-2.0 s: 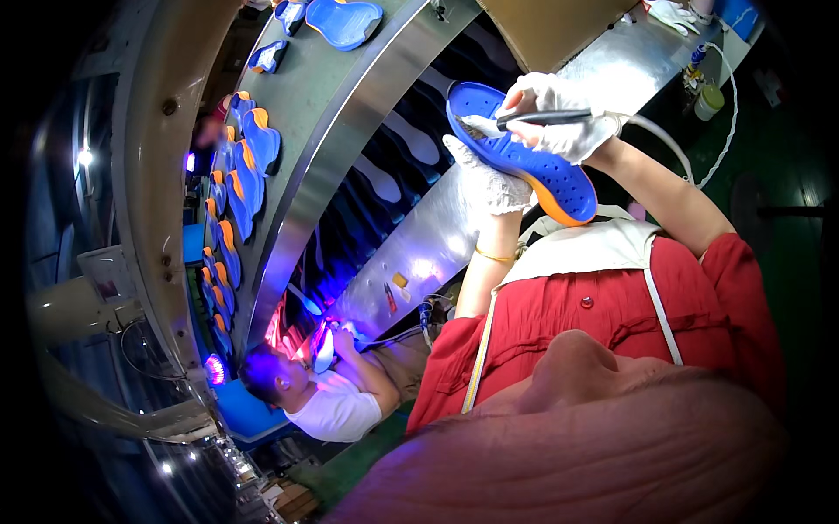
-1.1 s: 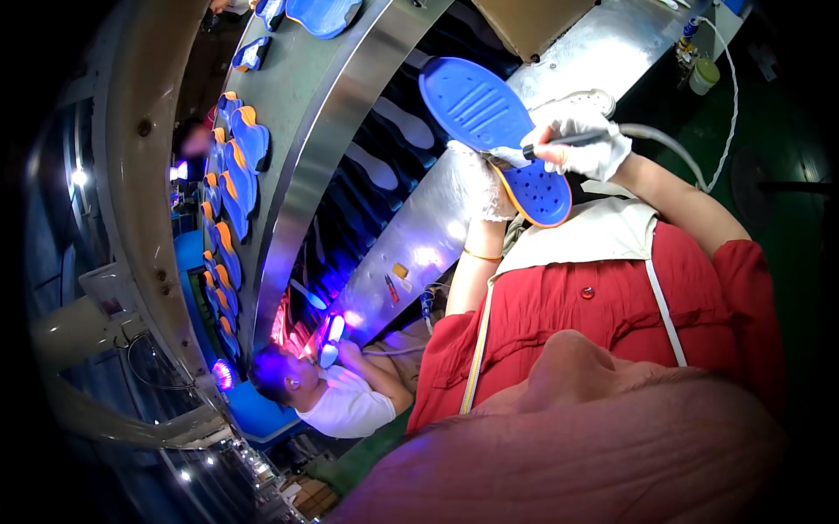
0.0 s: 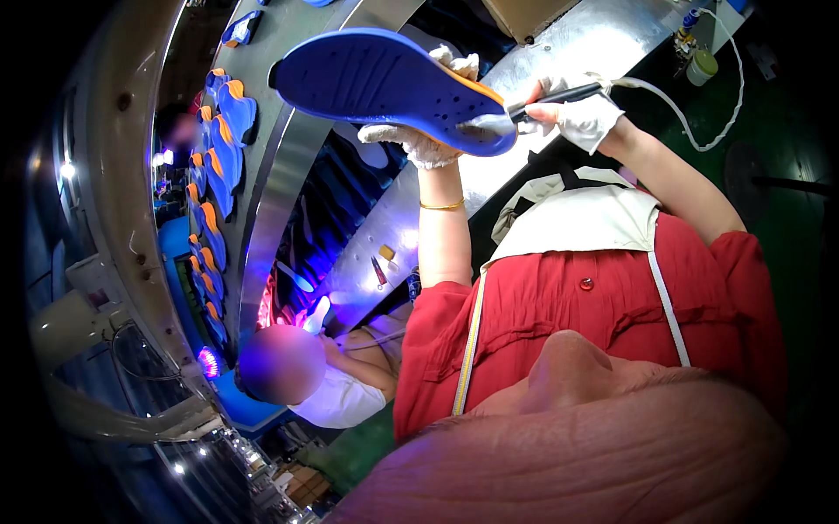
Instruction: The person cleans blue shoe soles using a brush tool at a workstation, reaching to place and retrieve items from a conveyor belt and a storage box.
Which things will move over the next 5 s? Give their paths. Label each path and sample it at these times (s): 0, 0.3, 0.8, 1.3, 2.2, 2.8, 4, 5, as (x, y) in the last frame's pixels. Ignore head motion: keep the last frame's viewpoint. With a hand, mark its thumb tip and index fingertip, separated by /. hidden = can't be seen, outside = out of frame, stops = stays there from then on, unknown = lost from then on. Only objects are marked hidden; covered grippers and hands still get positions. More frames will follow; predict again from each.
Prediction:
black brush with hose: (535, 109) (533, 114) (534, 110) (532, 90) (522, 81) (520, 135) (498, 145) (509, 142)
blue and orange shoe sole: (400, 89) (436, 72) (470, 83) (463, 85) (503, 117) (469, 104) (397, 74) (405, 71)
left hand: (362, 146)/(416, 53) (389, 107)/(451, 50) (440, 50)/(471, 53) (432, 56)/(465, 58) (441, 102)/(493, 81) (401, 98)/(441, 62) (360, 126)/(394, 58) (353, 101)/(413, 50)
right hand: (528, 113)/(526, 107) (531, 141)/(525, 129) (521, 143)/(518, 135) (522, 116)/(518, 102) (506, 92)/(505, 78) (513, 140)/(508, 126) (486, 155)/(486, 142) (499, 165)/(493, 154)

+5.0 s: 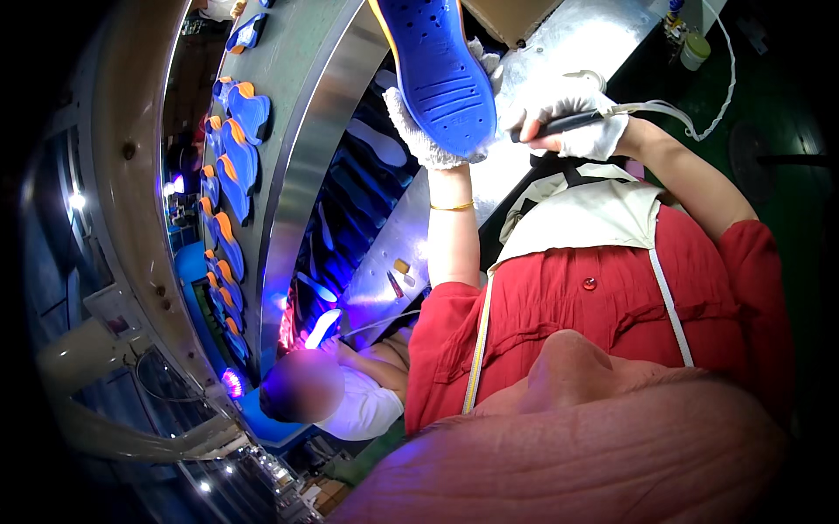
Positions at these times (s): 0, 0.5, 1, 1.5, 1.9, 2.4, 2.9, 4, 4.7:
black brush with hose: (544, 128) (525, 109) (550, 82) (561, 33) (561, 97) (532, 104) (506, 71) (561, 101) (553, 114)
blue and orange shoe sole: (437, 63) (497, 69) (507, 91) (510, 85) (487, 81) (457, 86) (458, 97) (280, 62) (280, 62)
left hand: (386, 93)/(442, 44) (445, 60)/(474, 64) (470, 66)/(497, 72) (457, 72)/(510, 70) (431, 84)/(479, 66) (412, 110)/(453, 77) (417, 124)/(456, 91) (282, 62)/(329, 16) (264, 183)/(250, 175)
right hand: (536, 152)/(530, 141) (532, 137)/(517, 128) (551, 119)/(541, 113) (546, 51)/(547, 45) (559, 104)/(554, 98) (518, 129)/(515, 121) (485, 97)/(483, 85) (551, 115)/(546, 100) (544, 125)/(541, 112)

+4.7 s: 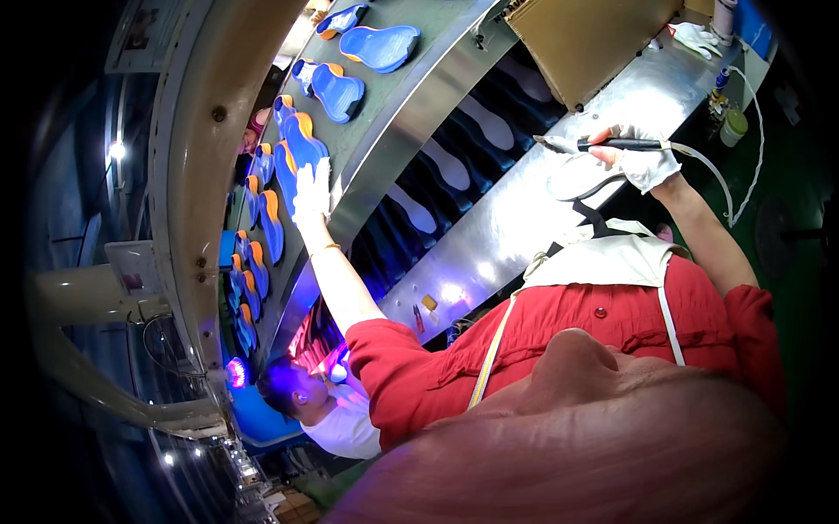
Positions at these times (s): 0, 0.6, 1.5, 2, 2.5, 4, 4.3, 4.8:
black brush with hose: (603, 144) (578, 149) (596, 137) (534, 158) (568, 175) (574, 185) (572, 182) (574, 191)
blue and orange shoe sole: (336, 92) (328, 93) (523, 210) (531, 200) (544, 193) (453, 165) (464, 157) (519, 155)
left hand: (324, 172)/(311, 162) (371, 103)/(362, 95) (450, 171)/(501, 142) (462, 164)/(505, 144) (464, 155)/(511, 129) (429, 199)/(479, 124) (436, 182)/(500, 124) (501, 123)/(529, 122)
right hand: (595, 153)/(593, 141) (579, 159)/(575, 148) (585, 139)/(590, 133) (528, 154)/(525, 141) (550, 193)/(553, 183) (560, 198)/(562, 190) (560, 198)/(563, 187) (565, 213)/(561, 202)

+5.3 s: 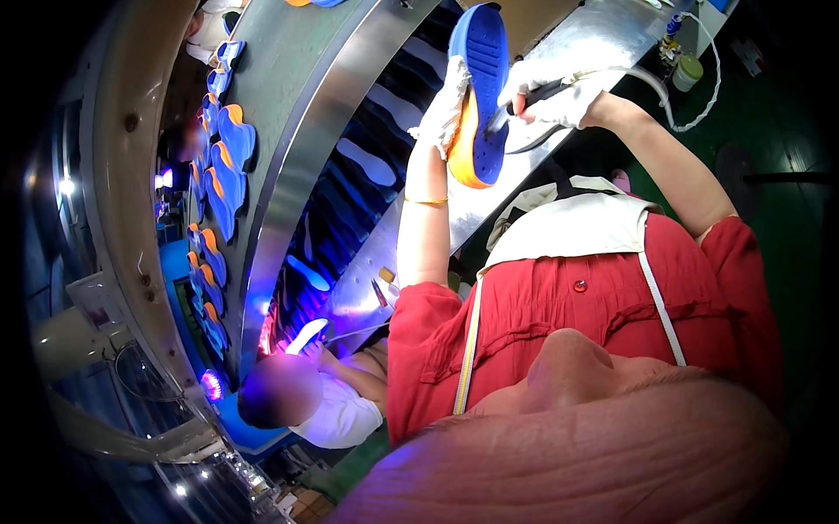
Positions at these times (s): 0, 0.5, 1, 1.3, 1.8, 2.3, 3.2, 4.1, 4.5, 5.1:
black brush with hose: (535, 96) (539, 83) (530, 104) (526, 129) (536, 139) (534, 112) (520, 136) (509, 140) (518, 124) (527, 107)
blue and orange shoe sole: (478, 97) (440, 121) (507, 124) (492, 121) (465, 123) (457, 102) (413, 89) (479, 95) (487, 115) (470, 101)
left hand: (456, 61)/(485, 69) (393, 104)/(445, 87) (448, 111)/(486, 93) (431, 113)/(460, 85) (399, 117)/(447, 79) (402, 135)/(448, 85) (374, 127)/(414, 71) (424, 87)/(453, 87) (454, 93)/(476, 98) (417, 115)/(462, 92)
right hand: (524, 131)/(522, 122) (532, 101)/(532, 85) (513, 105)/(513, 89) (513, 133)/(511, 121) (521, 160)/(520, 150) (514, 123)/(516, 116) (504, 154)/(503, 146) (512, 168)/(500, 161) (518, 152)/(509, 145) (504, 127)/(508, 122)

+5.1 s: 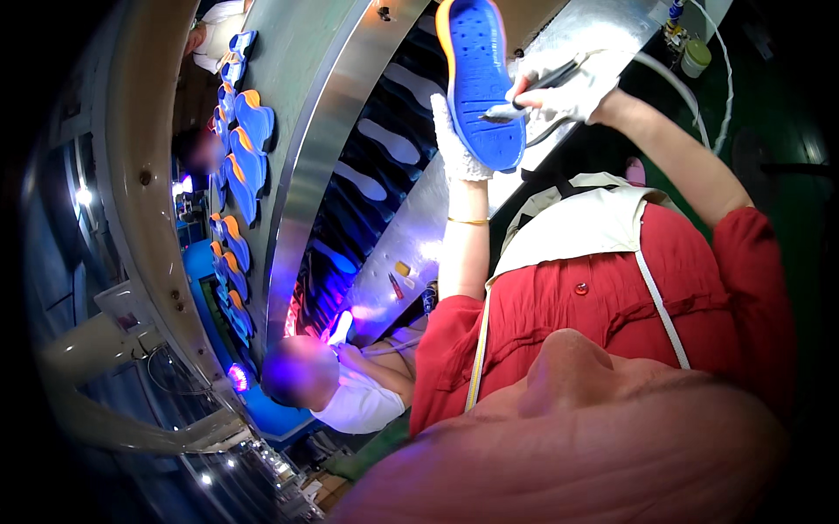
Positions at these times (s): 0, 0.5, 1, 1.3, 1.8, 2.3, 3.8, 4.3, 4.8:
black brush with hose: (537, 88) (519, 122) (515, 54) (551, 58) (570, 67) (562, 87) (535, 98) (554, 79) (542, 96)
blue and orange shoe sole: (481, 84) (475, 93) (481, 102) (412, 84) (295, 40) stops
blue and orange shoe sole: (253, 119) (253, 119) (253, 119) (253, 119) (253, 119) (253, 119) (260, 106) (308, 219) (460, 184)
left hand: (429, 99)/(473, 76) (435, 115)/(474, 90) (436, 125)/(472, 96) (361, 117)/(412, 65) (282, 96)/(268, 87) (286, 146)/(244, 152) (296, 111)/(290, 107) (216, 258)/(246, 251) (392, 163)/(447, 121)
right hand: (515, 107)/(519, 103) (499, 135)/(502, 127) (509, 69)/(509, 62) (552, 83)/(544, 71) (560, 81)/(554, 71) (558, 98)/(550, 89) (529, 111)/(526, 99) (547, 91)/(543, 79) (527, 99)/(530, 90)

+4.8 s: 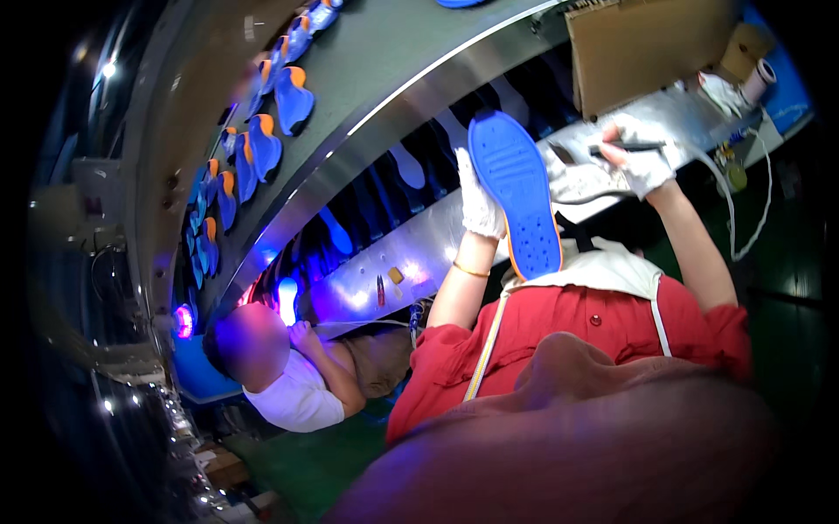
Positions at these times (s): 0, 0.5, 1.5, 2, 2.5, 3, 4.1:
black brush with hose: (611, 149) (547, 149) (575, 188) (564, 172) (563, 176) (558, 193) (552, 186)
blue and orange shoe sole: (516, 194) (545, 187) (532, 182) (493, 149) (477, 150) (455, 138) (506, 156)
left hand: (456, 151)/(519, 137) (476, 157)/(516, 141) (490, 168)/(529, 160) (435, 163)/(515, 120) (425, 180)/(492, 117) (403, 173)/(464, 99) (481, 107)/(512, 119)
right hand: (598, 147)/(604, 140) (538, 153)/(541, 139) (568, 188)/(567, 184) (551, 179)/(550, 173) (545, 184)/(543, 180) (544, 199)/(544, 190) (540, 208)/(539, 202)

